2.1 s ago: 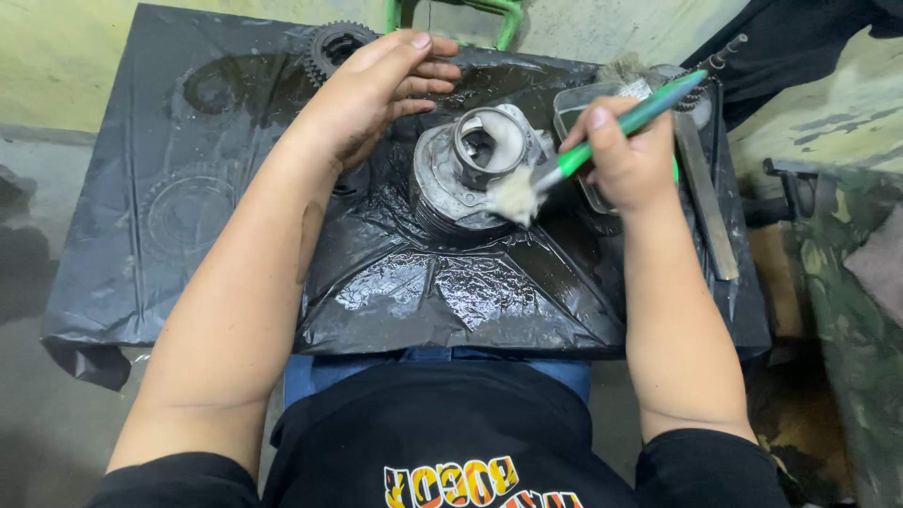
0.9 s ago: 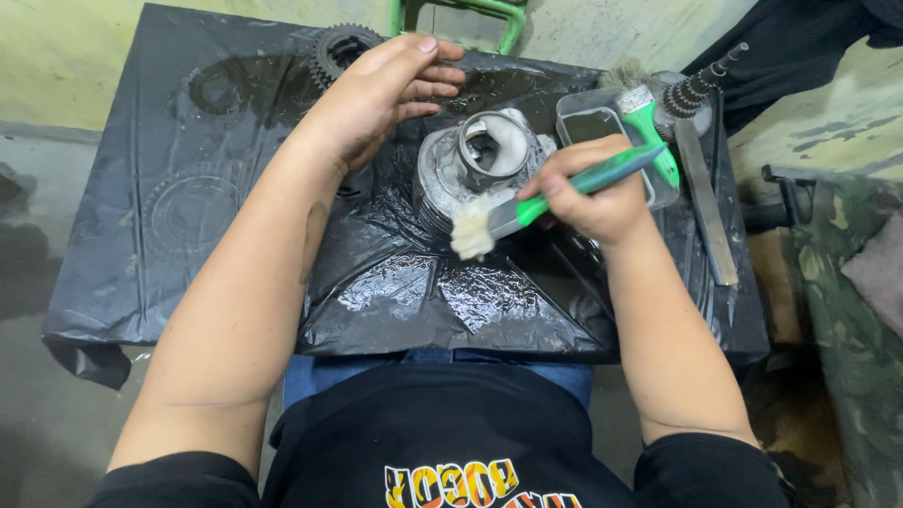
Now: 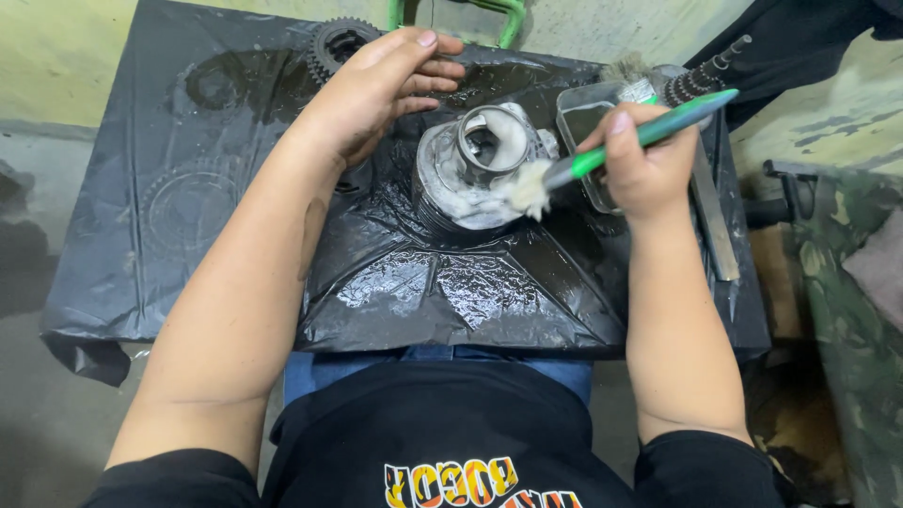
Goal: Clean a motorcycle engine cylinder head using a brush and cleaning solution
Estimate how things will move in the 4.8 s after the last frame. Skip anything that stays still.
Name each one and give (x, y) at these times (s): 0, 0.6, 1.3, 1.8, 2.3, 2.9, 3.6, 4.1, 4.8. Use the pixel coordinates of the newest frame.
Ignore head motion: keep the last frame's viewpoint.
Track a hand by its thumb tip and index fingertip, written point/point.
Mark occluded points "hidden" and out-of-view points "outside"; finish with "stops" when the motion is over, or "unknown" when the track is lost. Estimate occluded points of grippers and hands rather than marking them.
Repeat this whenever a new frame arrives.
green-handled paintbrush with pale bristles: (594, 158) (610, 155) (581, 117) (601, 121) (563, 114) (570, 122) (590, 180) (588, 161) (610, 144)
right hand: (615, 114)/(585, 146) (623, 114)/(598, 141) (591, 98)/(573, 104) (624, 85)/(594, 109) (567, 102)/(553, 97) (583, 102)/(565, 107) (596, 140)/(575, 173) (599, 116)/(575, 151) (627, 106)/(601, 131)

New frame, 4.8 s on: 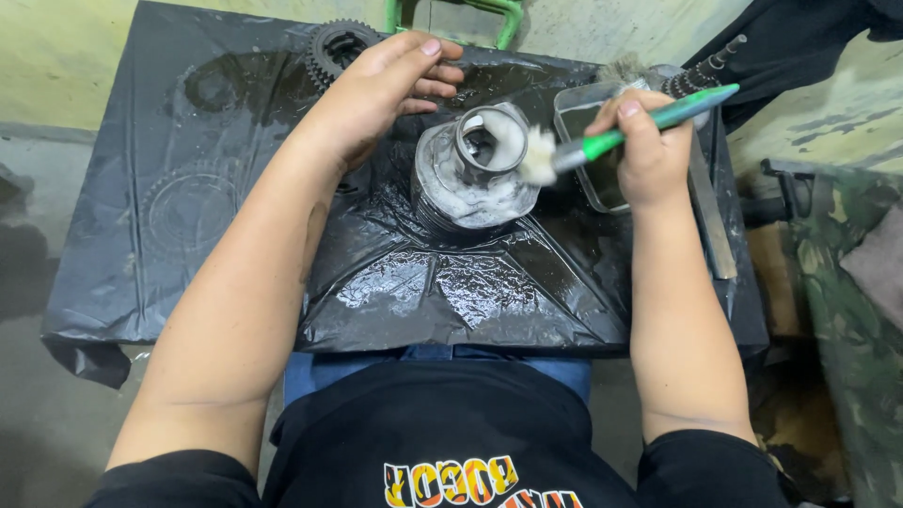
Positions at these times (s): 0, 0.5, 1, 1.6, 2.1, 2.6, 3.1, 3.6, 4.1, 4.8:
green-handled paintbrush with pale bristles: (607, 143) (607, 153) (605, 154) (598, 139) (597, 126) (593, 127) (577, 121) (580, 118) (577, 112) (592, 122)
right hand: (624, 105)/(598, 130) (615, 114)/(595, 146) (612, 115)/(593, 148) (619, 99)/(591, 127) (616, 96)/(588, 117) (611, 98)/(586, 120) (588, 102)/(572, 109) (590, 93)/(571, 100) (583, 100)/(572, 102) (607, 90)/(581, 107)

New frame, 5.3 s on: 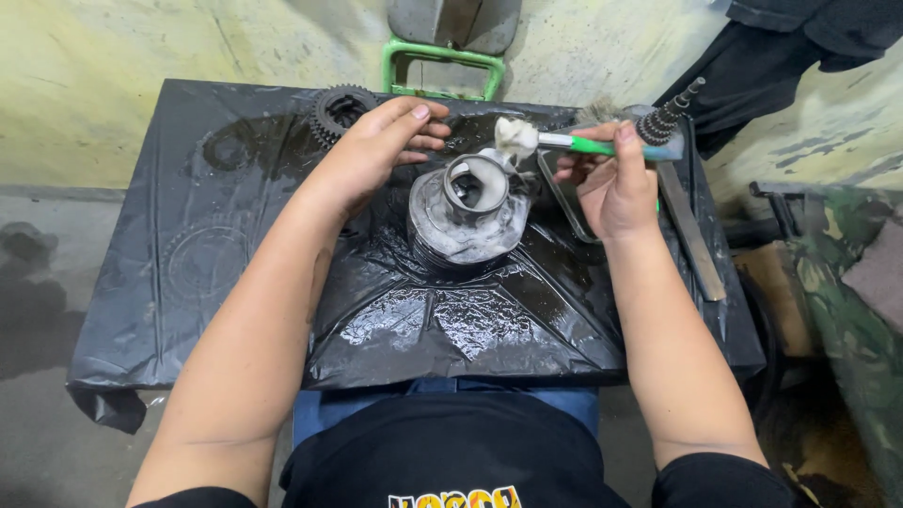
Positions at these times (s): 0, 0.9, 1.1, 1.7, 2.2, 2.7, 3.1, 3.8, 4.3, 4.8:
green-handled paintbrush with pale bristles: (586, 145) (551, 171) (566, 165) (563, 119) (555, 174) (590, 153) (550, 167) (564, 123) (583, 142) (572, 151)
right hand: (628, 126)/(579, 135) (573, 155)/(559, 157) (596, 143)/(584, 156) (587, 141)/(581, 114) (595, 164)/(578, 171) (633, 131)/(618, 143) (585, 141)/(571, 156) (616, 129)/(594, 121) (634, 121)/(615, 129) (618, 133)/(595, 145)

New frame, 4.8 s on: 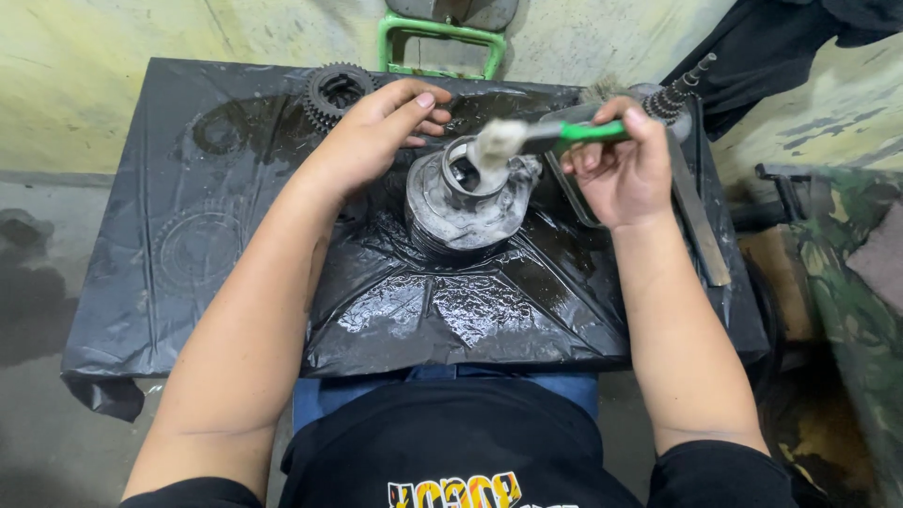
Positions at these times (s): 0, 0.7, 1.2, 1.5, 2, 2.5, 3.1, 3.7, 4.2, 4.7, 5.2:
green-handled paintbrush with pale bristles: (574, 131) (582, 136) (574, 140) (591, 124) (575, 132) (591, 148) (578, 125) (583, 118) (567, 119) (579, 155) (576, 155)
right hand: (623, 111)/(599, 124) (640, 106)/(627, 128) (616, 110)/(602, 123) (640, 97)/(622, 114) (608, 136)/(600, 130) (629, 116)/(612, 144) (629, 115)/(599, 124) (623, 102)/(601, 114) (602, 125)/(591, 111) (648, 111)/(616, 150) (628, 113)/(622, 164)

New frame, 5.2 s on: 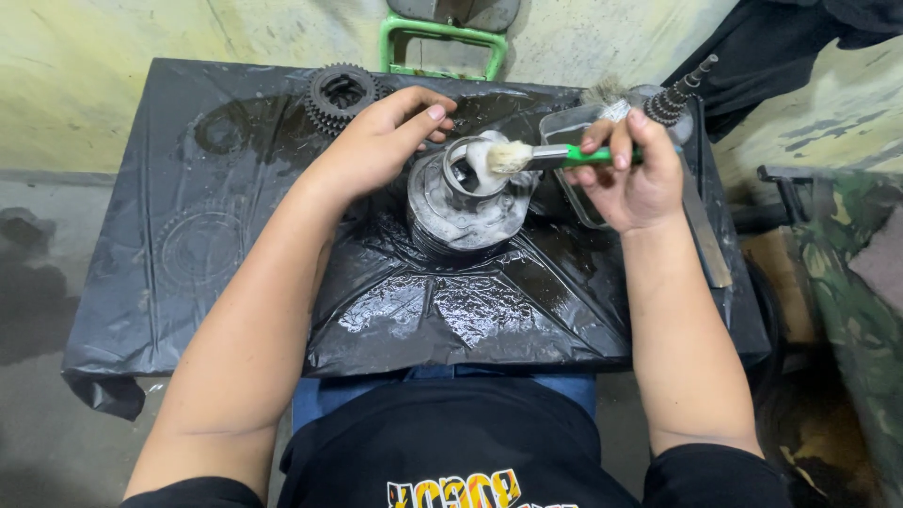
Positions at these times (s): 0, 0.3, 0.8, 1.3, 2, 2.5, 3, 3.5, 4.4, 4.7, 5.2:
green-handled paintbrush with pale bristles: (577, 155) (601, 149) (587, 170) (584, 159) (593, 165) (567, 154) (557, 142) (575, 149) (585, 181) (581, 155) (575, 167)
right hand: (629, 113)/(623, 165) (658, 101)/(646, 153) (641, 105)/(622, 154) (630, 103)/(609, 150) (635, 110)/(617, 158) (602, 121)/(589, 163) (590, 119)/(580, 156) (615, 111)/(595, 157) (621, 119)/(612, 178) (621, 108)/(604, 155) (610, 122)/(601, 170)

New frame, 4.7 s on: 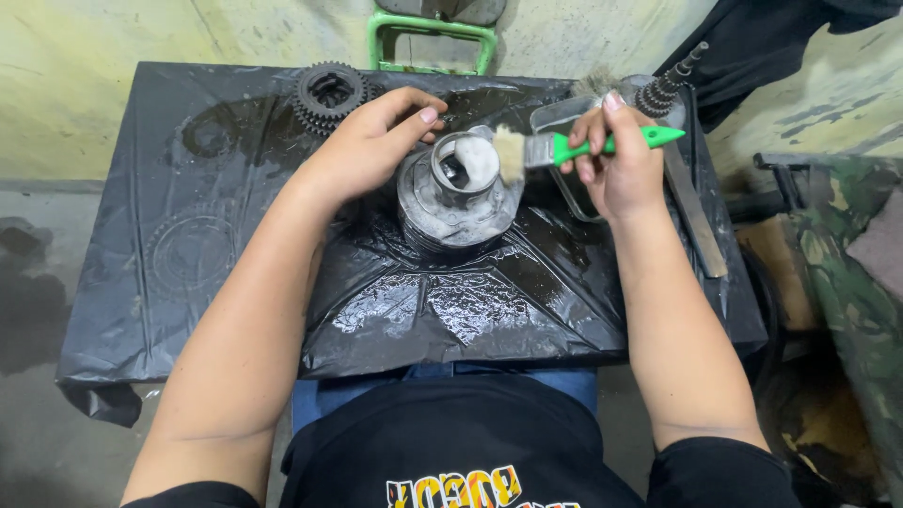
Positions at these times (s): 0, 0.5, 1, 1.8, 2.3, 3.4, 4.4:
green-handled paintbrush with pale bristles: (571, 148) (565, 160) (571, 155) (576, 173) stops
right hand: (610, 99)/(595, 148) (600, 114)/(592, 163) (613, 113)/(591, 167) (612, 113)/(602, 172) stops

